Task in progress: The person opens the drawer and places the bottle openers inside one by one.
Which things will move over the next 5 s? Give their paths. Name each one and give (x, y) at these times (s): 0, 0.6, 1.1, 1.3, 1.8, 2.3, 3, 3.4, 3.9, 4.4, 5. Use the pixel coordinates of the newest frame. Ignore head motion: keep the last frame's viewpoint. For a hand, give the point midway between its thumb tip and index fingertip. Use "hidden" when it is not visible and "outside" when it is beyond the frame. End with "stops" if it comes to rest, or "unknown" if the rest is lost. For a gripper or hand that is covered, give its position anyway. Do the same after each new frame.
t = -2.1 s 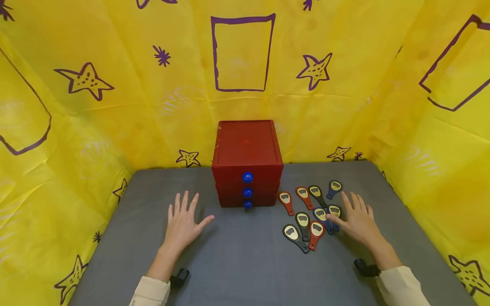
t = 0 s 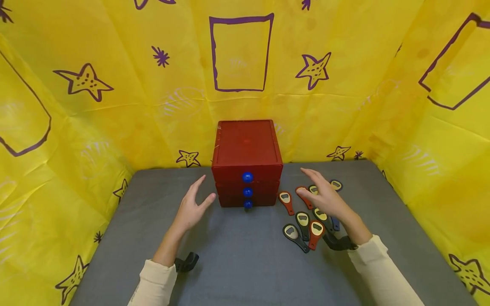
red top drawer with blue knob: (247, 174) (247, 174) (247, 174) (247, 174) (247, 174) (248, 175) (248, 190) (248, 195) stops
right hand: (297, 180) (286, 178) (271, 181) (262, 183) (245, 182) (243, 184) (245, 213) (245, 223) (245, 224) (258, 225) (317, 207)

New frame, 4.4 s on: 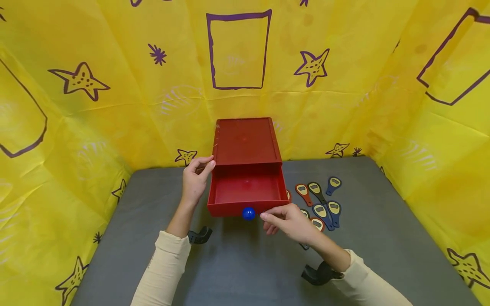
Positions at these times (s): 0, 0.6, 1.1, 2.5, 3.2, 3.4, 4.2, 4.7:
blue bottle opener: (335, 212) (335, 212) (335, 212) (338, 208) (334, 197) (331, 186) (304, 151) (269, 157)
right hand: (258, 224) (317, 204) (336, 217) (340, 221) (338, 204) (334, 193) (307, 158) (274, 164)

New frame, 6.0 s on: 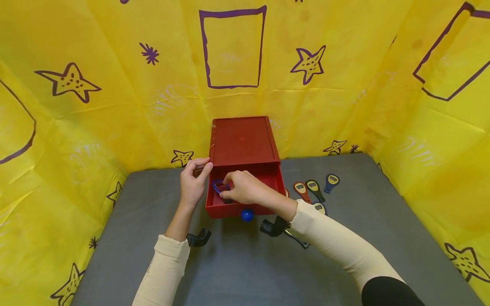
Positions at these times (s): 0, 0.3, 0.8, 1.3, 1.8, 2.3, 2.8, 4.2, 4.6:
right hand: (220, 194) (228, 183) (282, 153) (310, 153) (322, 165) (327, 177) (332, 182) (336, 197) (335, 196)

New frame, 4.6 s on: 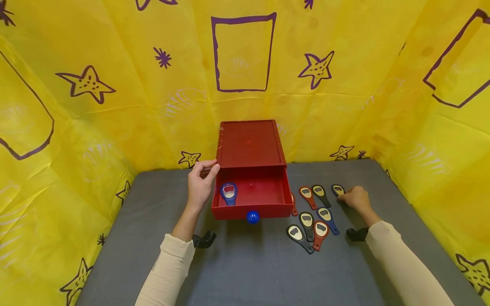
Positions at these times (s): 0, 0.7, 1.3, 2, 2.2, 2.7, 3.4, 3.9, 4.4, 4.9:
blue bottle opener: (340, 193) (336, 174) (323, 155) (294, 143) (285, 145) (262, 162) (249, 187) stops
right hand: (342, 201) (337, 177) (324, 158) (295, 147) (286, 150) (265, 167) (250, 191) (248, 185) (275, 173) (303, 173)

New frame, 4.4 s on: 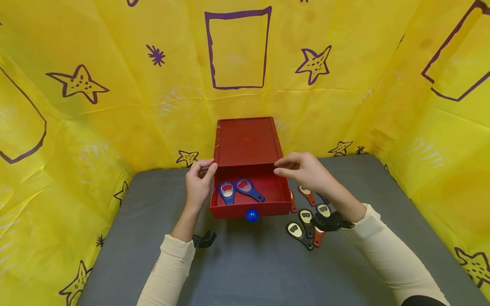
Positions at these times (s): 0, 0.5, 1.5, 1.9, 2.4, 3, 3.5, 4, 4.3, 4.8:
black bottle opener: (319, 190) (319, 190) (319, 190) (319, 190) (318, 189) (319, 189) (319, 188) (322, 175) (318, 166) (307, 156)
right hand: (273, 171) (302, 171) (321, 187) (321, 192) (321, 197) (321, 198) (321, 194) (324, 177) (320, 168) (310, 159)

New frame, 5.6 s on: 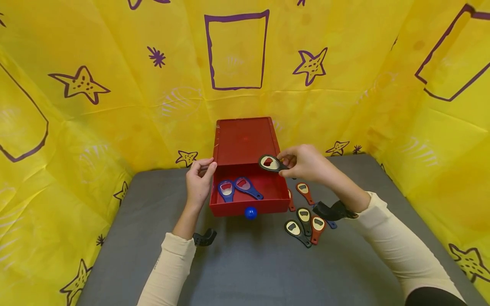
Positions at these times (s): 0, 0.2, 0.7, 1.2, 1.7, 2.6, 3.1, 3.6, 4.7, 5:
red top drawer with blue knob: (250, 192) (250, 192) (250, 192) (250, 192) (250, 192) (250, 192) (250, 192) (250, 192) (250, 185) (249, 178)
black bottle opener: (273, 165) (266, 171) (261, 178) (261, 183) (263, 183) (263, 183) (263, 183) (263, 183) (263, 183) hidden
right hand: (277, 168) (271, 173) (265, 184) (262, 184) (272, 177) (292, 191) (287, 214) (284, 220) (244, 208) (243, 195)

